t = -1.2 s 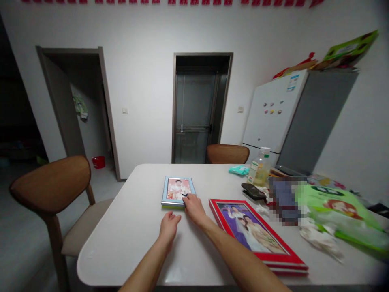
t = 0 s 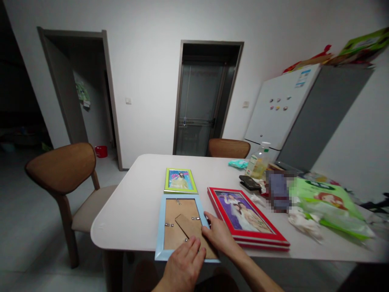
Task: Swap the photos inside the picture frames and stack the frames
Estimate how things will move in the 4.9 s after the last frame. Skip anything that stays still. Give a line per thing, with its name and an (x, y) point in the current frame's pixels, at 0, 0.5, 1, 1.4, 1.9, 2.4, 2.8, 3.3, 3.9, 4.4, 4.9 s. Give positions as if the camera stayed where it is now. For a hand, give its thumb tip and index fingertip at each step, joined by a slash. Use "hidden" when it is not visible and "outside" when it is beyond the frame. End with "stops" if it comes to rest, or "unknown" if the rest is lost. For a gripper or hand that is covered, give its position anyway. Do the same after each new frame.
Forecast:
brown backing board with stand: (185, 226) (184, 226) (181, 226) (179, 224) (178, 223) (179, 223) (179, 222) (177, 221) (153, 217) (138, 222) (133, 222)
left hand: (201, 260)/(207, 250) (181, 266)/(183, 245) (179, 267)/(180, 249) (179, 266)/(181, 249) (173, 264)/(177, 239) (172, 261)/(177, 237) (176, 262)/(178, 235) (175, 262)/(179, 240) (144, 217)/(140, 209) (127, 222)/(126, 211) (195, 239)/(195, 214)
right hand: (205, 225)/(200, 213) (201, 221)/(195, 217) (193, 232)/(186, 226) (182, 244)/(178, 244) (168, 221)/(167, 222) (171, 216)/(171, 216) (179, 201)/(177, 201) (188, 230)/(185, 221) (182, 217)/(179, 208) (203, 219)/(202, 206) (202, 208)/(203, 194)

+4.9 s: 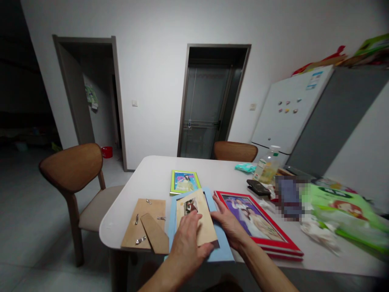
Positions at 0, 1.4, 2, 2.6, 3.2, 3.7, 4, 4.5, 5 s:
brown backing board with stand: (146, 224) (146, 224) (146, 224) (146, 224) (146, 222) (150, 214) (181, 222) (193, 224) (195, 225)
pink portrait photo: (196, 219) (166, 221) (186, 215) (195, 224) (191, 226) (193, 225) (193, 225) hidden hidden
left hand: (204, 243)/(203, 217) (168, 248)/(168, 225) (177, 217)/(176, 207) (189, 254)/(189, 234) (156, 250)/(158, 225) (142, 239)/(143, 222) (179, 246)/(179, 227) (187, 247)/(189, 239) (190, 266)/(188, 243)
right hand: (210, 211)/(210, 197) (185, 220)/(183, 207) unknown

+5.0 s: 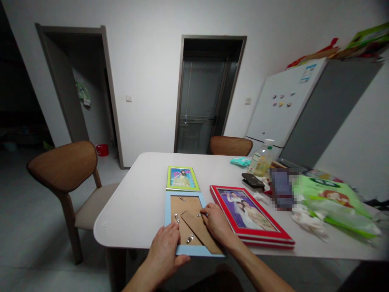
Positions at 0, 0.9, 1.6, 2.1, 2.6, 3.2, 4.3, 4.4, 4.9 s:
light blue picture frame: (190, 222) (190, 222) (187, 221) (187, 222) (189, 223) (187, 223) (248, 202) (249, 204) (250, 210)
pink portrait photo: hidden hidden hidden hidden hidden hidden (248, 201) (249, 203) (250, 209)
left hand: (186, 261)/(183, 238) (187, 260)/(181, 228) (185, 260)/(182, 232) (185, 261)/(181, 232) (185, 261)/(180, 231) (185, 262)/(182, 232) (232, 223)/(228, 203) (236, 227)/(232, 208) (203, 215)/(197, 200)
right hand: (204, 213)/(199, 214) (203, 215)/(202, 218) (175, 221)/(176, 227) (191, 238)/(185, 242) (188, 212)/(183, 209) (182, 194)/(183, 197) (263, 200)/(256, 193) (265, 203)/(258, 196) (220, 195)/(216, 188)

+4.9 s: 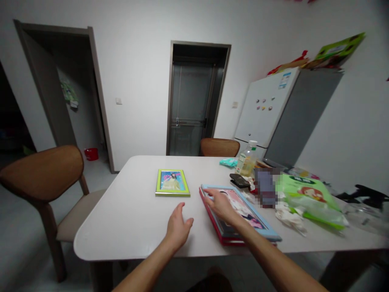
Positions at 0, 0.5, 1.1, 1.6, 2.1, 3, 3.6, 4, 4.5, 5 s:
lime green picture frame: (172, 182) (174, 189) (178, 227) (156, 209) (165, 217) (166, 219) (169, 222) stops
brown backing board with stand: hidden hidden hidden (157, 210) (164, 217) (165, 218) (167, 222) stops
blue photo of woman in dress: (172, 182) (174, 188) (178, 225) hidden hidden hidden hidden hidden hidden hidden
left hand: (190, 220)/(185, 204) (169, 224)/(169, 207) (184, 260)/(185, 241) (152, 223)/(138, 201) (149, 248)/(145, 225) (155, 254)/(157, 231) (155, 255)/(157, 230) (156, 256)/(159, 231) stops
right hand: (207, 198)/(204, 191) (181, 208)/(174, 200) (200, 221)/(197, 211) (166, 225)/(164, 210) (174, 238)/(169, 226) (166, 232)/(165, 234) (178, 210)/(175, 211) (153, 217)/(153, 222) (165, 200)/(166, 202) (165, 201)/(163, 200)

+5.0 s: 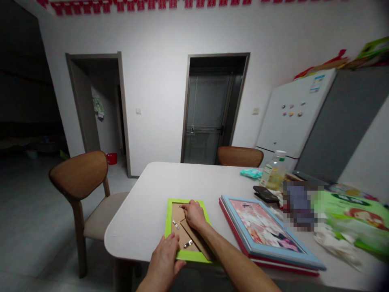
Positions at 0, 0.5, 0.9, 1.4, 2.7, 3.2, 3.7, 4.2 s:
lime green picture frame: (189, 229) (192, 230) (196, 234) stops
brown backing board with stand: (189, 228) (192, 226) (193, 216) (162, 215) (144, 223) stops
blue photo of woman in dress: hidden hidden hidden (195, 228) (164, 223) (168, 228) (167, 227) (178, 217)
left hand: (179, 264)/(182, 239) (179, 258)/(181, 234) (179, 226)/(175, 216) (155, 220)/(158, 221) (150, 228)/(149, 214) (150, 239)/(150, 228) (169, 253)/(175, 230) (169, 219)/(169, 210)
right hand: (185, 208)/(182, 206) (192, 230)/(192, 227) (192, 221)/(192, 216) (197, 216)/(197, 208) (217, 227)/(216, 214) (216, 229)/(215, 218) unknown

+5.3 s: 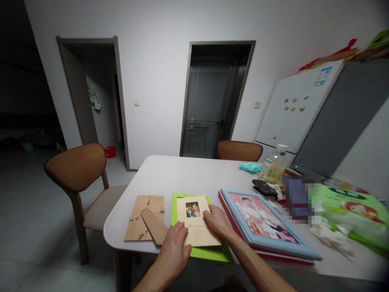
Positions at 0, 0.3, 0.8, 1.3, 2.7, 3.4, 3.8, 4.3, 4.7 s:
lime green picture frame: (198, 226) (198, 226) (198, 226) (198, 226) (192, 220) (192, 224) stops
brown backing board with stand: (146, 218) (146, 218) (146, 216) (171, 216) (195, 220) (187, 225) stops
left hand: (186, 247)/(189, 229) (187, 247)/(190, 232) (138, 253)/(142, 230) (169, 243)/(173, 226) (188, 257)/(189, 231) (189, 259)/(185, 230) stops
right hand: (207, 211)/(203, 210) (204, 214)/(208, 214) (152, 237)/(154, 224) (189, 233)/(180, 222) (205, 214)/(202, 215) (206, 217)/(203, 218) (207, 216)/(203, 216) (207, 217)/(203, 219) (189, 206)/(187, 208)

